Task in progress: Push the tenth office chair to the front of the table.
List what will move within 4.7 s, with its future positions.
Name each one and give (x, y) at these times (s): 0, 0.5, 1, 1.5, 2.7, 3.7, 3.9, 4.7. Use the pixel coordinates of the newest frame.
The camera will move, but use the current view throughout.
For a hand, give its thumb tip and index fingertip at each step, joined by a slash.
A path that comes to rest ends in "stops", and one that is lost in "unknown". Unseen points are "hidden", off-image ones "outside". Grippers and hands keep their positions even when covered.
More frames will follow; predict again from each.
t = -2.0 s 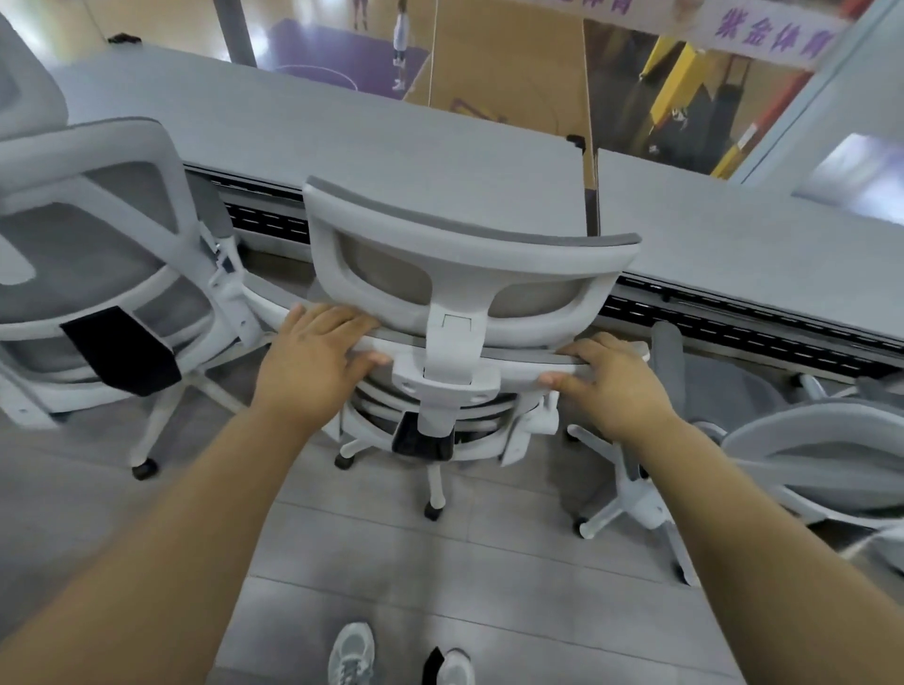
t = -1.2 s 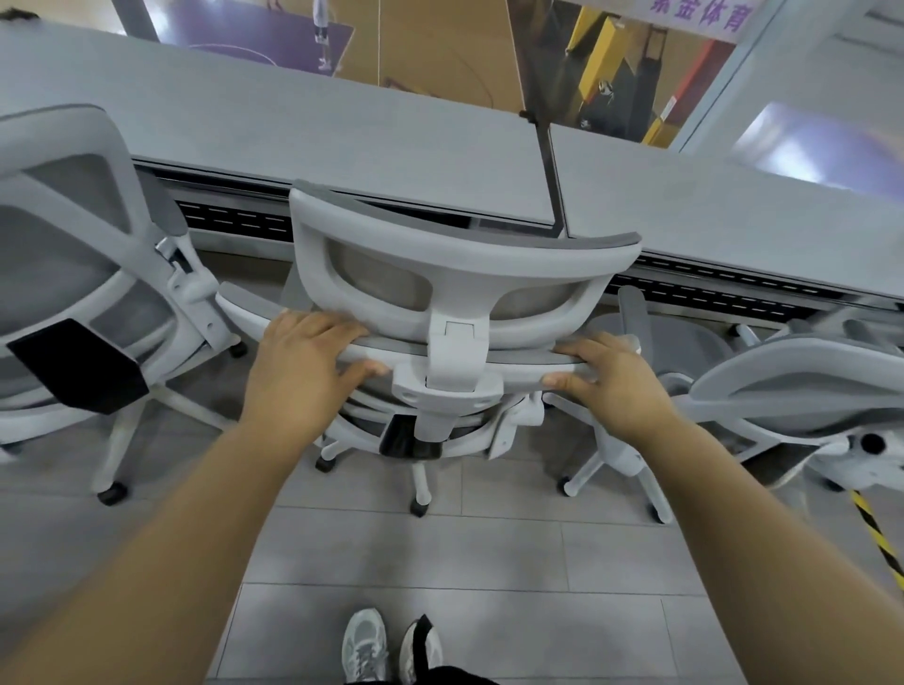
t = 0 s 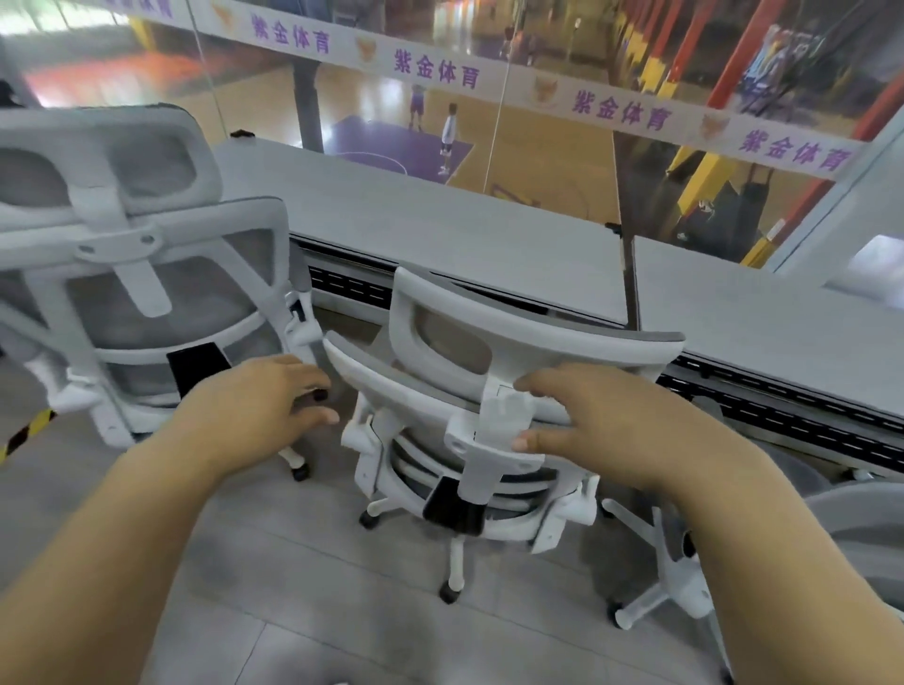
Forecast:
white mesh office chair: (148, 290) (148, 290) (148, 290) (156, 278) (49, 293) (34, 285) (29, 286) (18, 280)
left hand: (343, 406)/(335, 380) (131, 372)/(138, 356) (31, 292)/(33, 274) (36, 239)/(38, 240) outside outside outside outside
right hand: (503, 434)/(500, 375) (258, 372)/(276, 326) (192, 292)/(212, 271) (185, 219)/(192, 199) (25, 254)/(71, 244) (25, 265)/(59, 256) (23, 267)/(60, 257) outside/(22, 223)

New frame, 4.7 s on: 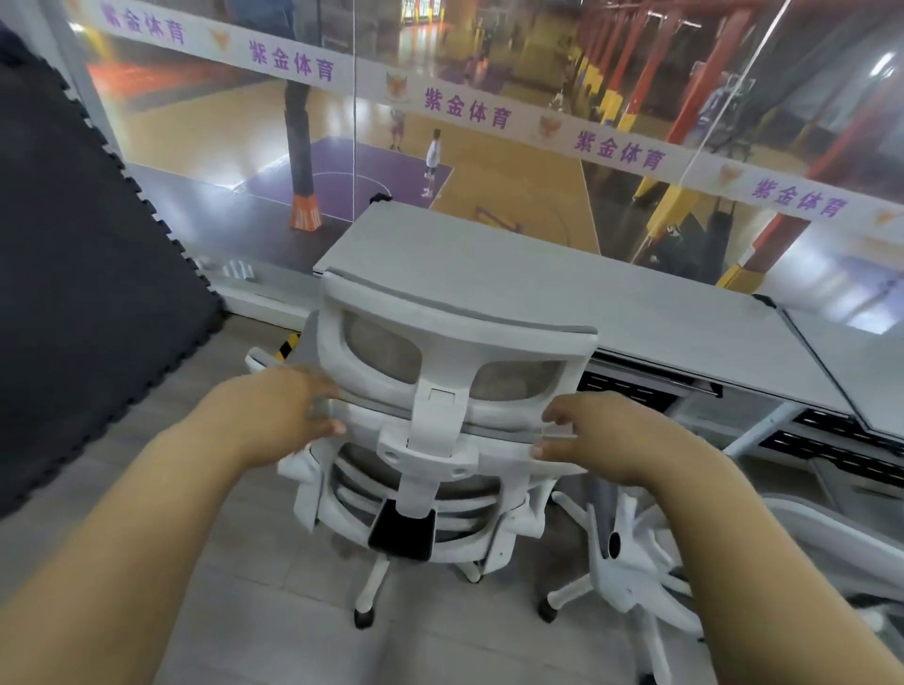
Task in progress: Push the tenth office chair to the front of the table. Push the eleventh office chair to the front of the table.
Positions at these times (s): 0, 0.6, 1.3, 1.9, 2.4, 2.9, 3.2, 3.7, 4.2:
left hand: (349, 421)/(348, 394) (80, 457)/(56, 434) outside unknown
right hand: (526, 447)/(536, 413) (232, 398)/(249, 356) outside unknown

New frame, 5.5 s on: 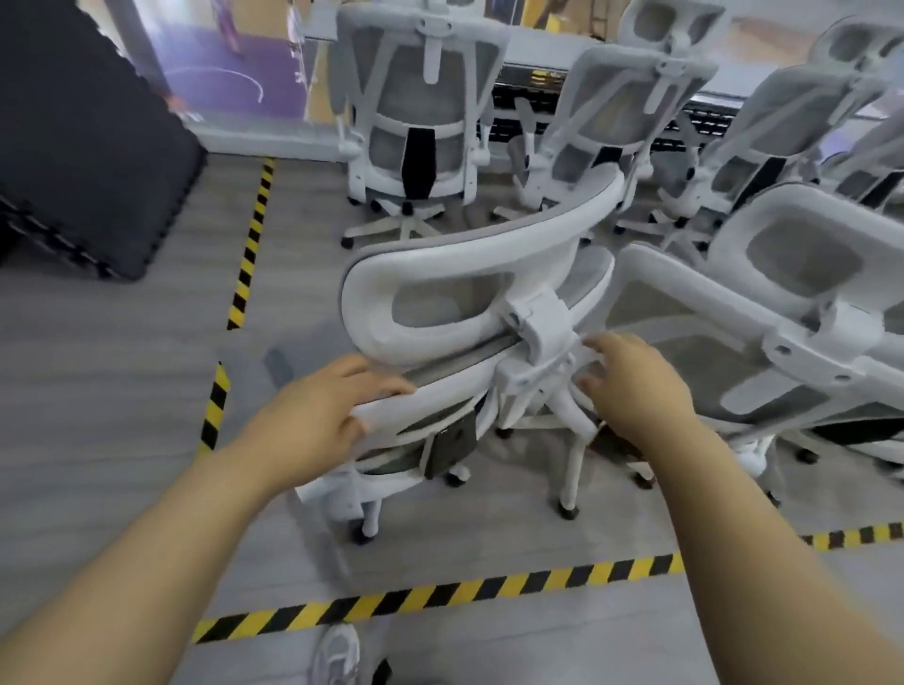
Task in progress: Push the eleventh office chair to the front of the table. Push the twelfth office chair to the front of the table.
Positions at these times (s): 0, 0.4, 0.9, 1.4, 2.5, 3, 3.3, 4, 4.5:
white mesh office chair: (473, 381) (438, 382) (435, 369) (471, 347) (474, 286) (476, 291) (480, 296) (769, 289) (769, 289)
left hand: (361, 415)/(419, 385) (330, 390)/(332, 349) (321, 356)/(329, 320) (414, 326)/(411, 293) (426, 249)/(425, 222) (425, 257)/(422, 230) (425, 268)/(426, 238) (464, 285)/(445, 275) (657, 369)/(631, 370)
right hand: (584, 370)/(587, 336) (502, 352)/(509, 318) (480, 347)/(510, 321) (562, 321)/(571, 298) (551, 251)/(563, 234) (552, 258)/(565, 238) (556, 263)/(567, 243) (636, 307)/(636, 289) (811, 408)/(805, 388)

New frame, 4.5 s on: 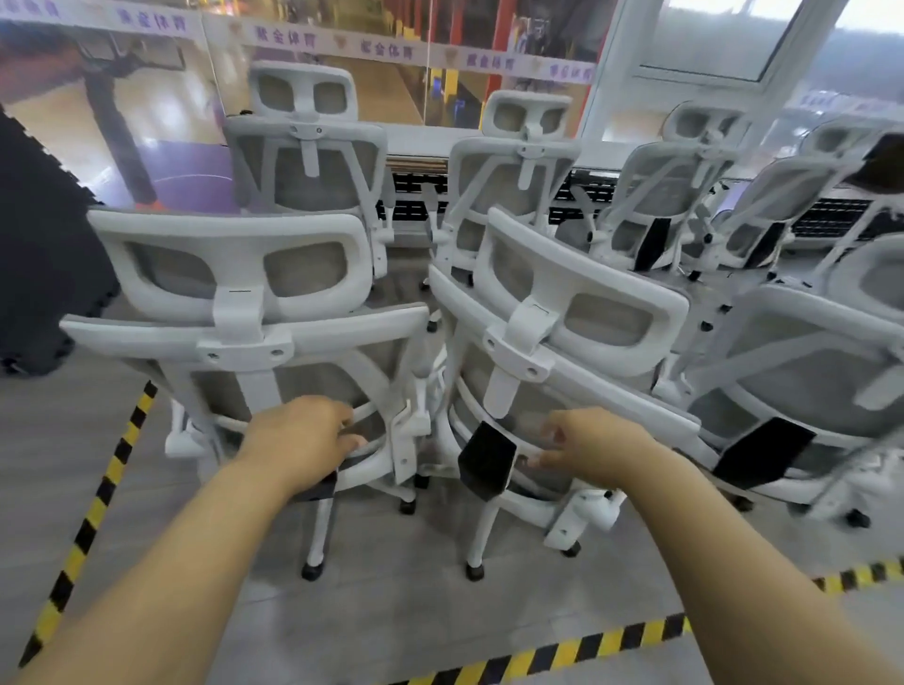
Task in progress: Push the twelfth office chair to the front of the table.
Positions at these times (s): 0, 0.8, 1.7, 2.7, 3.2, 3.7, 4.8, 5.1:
white mesh office chair: (537, 374) (536, 362) (620, 345) (647, 350) (645, 346) (646, 345) (710, 353) (710, 353)
white mesh office chair: (798, 388) (798, 388) (798, 388) (798, 388) (798, 388) (798, 388) (798, 388) outside
left hand: (363, 428)/(345, 431) (489, 319)/(503, 299) (599, 313)/(599, 294) (634, 323)/(628, 309) (633, 318)/(627, 308) (645, 321)/(627, 301) (863, 357)/(838, 348) (858, 324)/(855, 305)
right hand: (526, 457)/(541, 435) (598, 373)/(599, 352) (718, 331)/(699, 317) (748, 327)/(732, 311) (748, 321)/(735, 307) (756, 319)/(745, 304) outside outside

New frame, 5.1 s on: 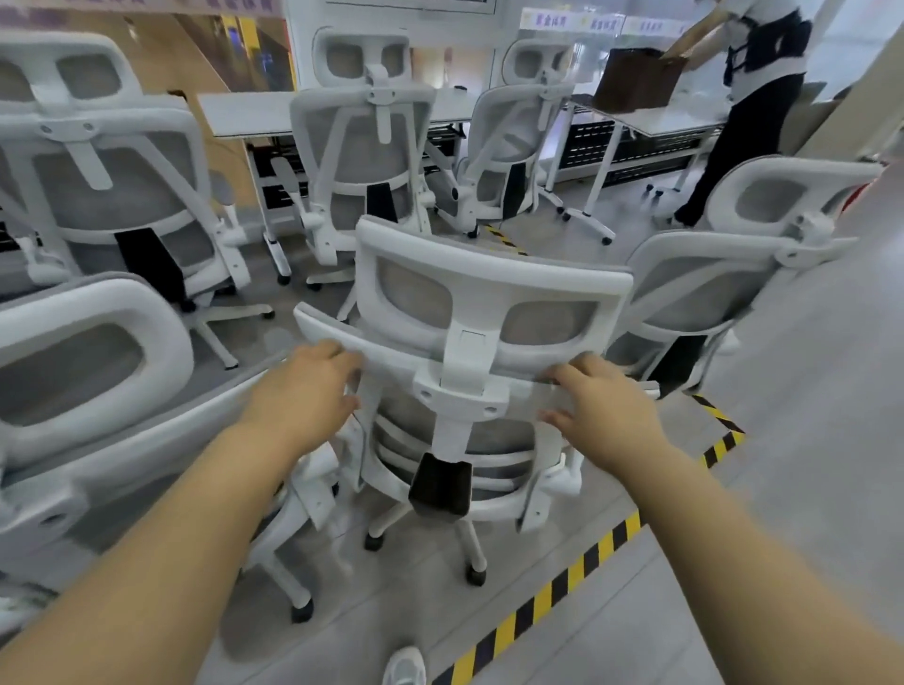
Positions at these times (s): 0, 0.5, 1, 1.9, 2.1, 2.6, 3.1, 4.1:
white mesh office chair: (459, 388) (490, 367) (517, 335) (534, 323) (535, 322) (533, 322) (528, 324) (595, 310)
left hand: (356, 390)/(365, 350) (426, 328)/(428, 301) (479, 298)/(474, 279) (521, 309)/(522, 290) (533, 309)/(534, 287) (529, 303)/(529, 284) (526, 306)/(523, 284) (720, 338)/(695, 334)
right hand: (542, 405)/(544, 370) (582, 349)/(573, 331) (618, 305)/(601, 287) (640, 275)/(619, 264) (636, 273)/(616, 261) (643, 271)/(625, 259) (644, 272)/(626, 257) (848, 340)/(824, 323)

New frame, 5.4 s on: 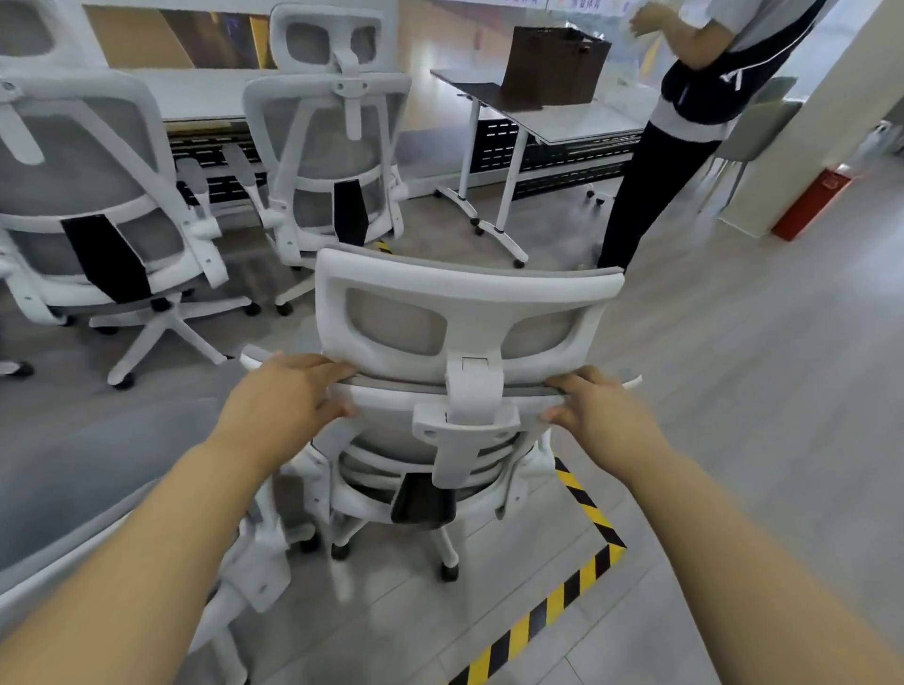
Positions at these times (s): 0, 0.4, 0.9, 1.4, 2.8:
white mesh office chair: (455, 410) (469, 369) (483, 351) (503, 361) (528, 368)
left hand: (350, 404)/(354, 372) (412, 357)/(411, 327) (487, 348)/(479, 323) (523, 362)/(508, 337) (569, 378)/(543, 358)
right hand: (539, 409)/(540, 381) (572, 339)/(564, 322) (604, 303)/(592, 293) (630, 316)/(620, 305) (668, 328)/(651, 309)

